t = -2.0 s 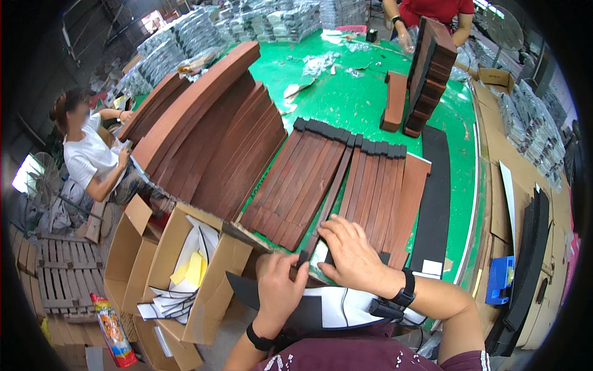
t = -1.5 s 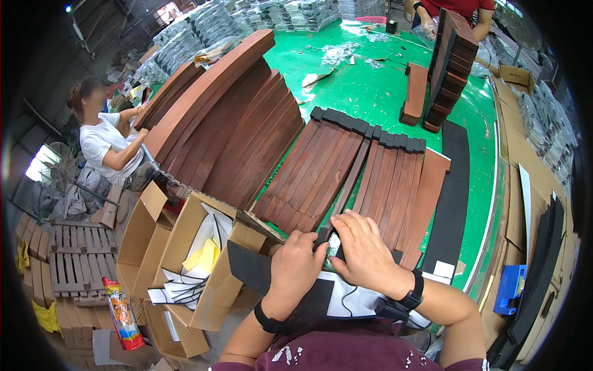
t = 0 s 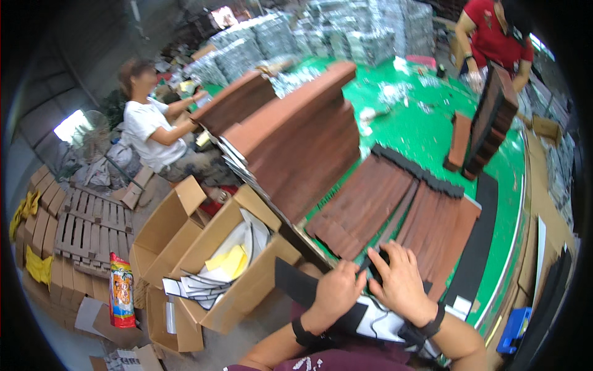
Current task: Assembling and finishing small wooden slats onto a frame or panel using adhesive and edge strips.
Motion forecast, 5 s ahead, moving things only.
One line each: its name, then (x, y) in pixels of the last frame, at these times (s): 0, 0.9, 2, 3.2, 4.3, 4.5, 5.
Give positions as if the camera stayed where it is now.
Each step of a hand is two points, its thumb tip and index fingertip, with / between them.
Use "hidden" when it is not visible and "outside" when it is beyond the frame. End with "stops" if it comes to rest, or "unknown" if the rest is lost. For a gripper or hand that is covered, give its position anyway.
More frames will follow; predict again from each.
reddish-brown wooden slat with black tip: (397, 216) (408, 222) stops
small black adhesive strip: (368, 262) (381, 272) (381, 277) hidden hidden hidden hidden
small black adhesive strip: hidden hidden (333, 296) (348, 271) (358, 258) stops
left hand: (364, 274)/(355, 270) (359, 270)/(349, 258) (342, 278)/(336, 258) (347, 282)/(340, 272) (352, 270)/(345, 263) stops
right hand: (373, 281)/(373, 250) (375, 278)/(376, 255) (337, 310)/(341, 300) (360, 280)/(366, 256) (361, 276)/(371, 245) stops

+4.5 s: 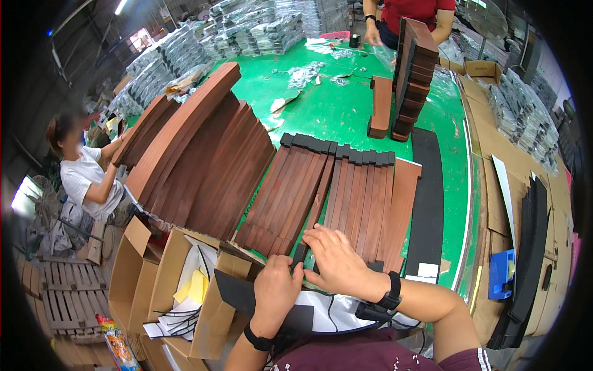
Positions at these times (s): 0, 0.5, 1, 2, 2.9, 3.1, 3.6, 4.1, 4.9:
small black adhesive strip: (300, 253) (301, 255) (299, 257) (314, 265) (310, 261) (310, 261) hidden hidden hidden
small black adhesive strip: hidden hidden hidden hidden hidden hidden (295, 266) (290, 266) (297, 248)
left hand: (298, 266)/(289, 262) (300, 267)/(291, 266) (302, 269)/(289, 266) (281, 272)/(273, 268) (289, 237)/(275, 230) (292, 241)/(281, 236) (298, 280)/(285, 265) (292, 274)/(283, 266) (298, 259)/(288, 255)
right hand: (309, 270)/(308, 238) (308, 271)/(306, 237) (309, 269)/(301, 239) (305, 275)/(308, 249) (312, 304)/(313, 293) (302, 313)/(299, 310) (302, 267)/(307, 260) (308, 265)/(298, 235) (307, 256)/(302, 227)

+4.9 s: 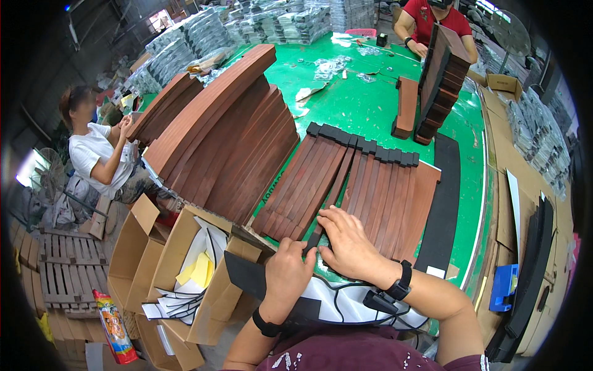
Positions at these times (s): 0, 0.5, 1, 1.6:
reddish-brown wooden slat with black tip: (337, 186) (337, 189) (337, 190) (329, 212)
small black adhesive strip: (314, 239) (313, 242) (311, 246) (316, 264)
left hand: (314, 251)/(304, 246) (314, 253)/(305, 246) (313, 258)/(302, 250) (291, 249)/(278, 238)
right hand: (323, 249)/(321, 218) (323, 249)/(317, 223) (326, 248)/(314, 228) (324, 267)/(316, 253)

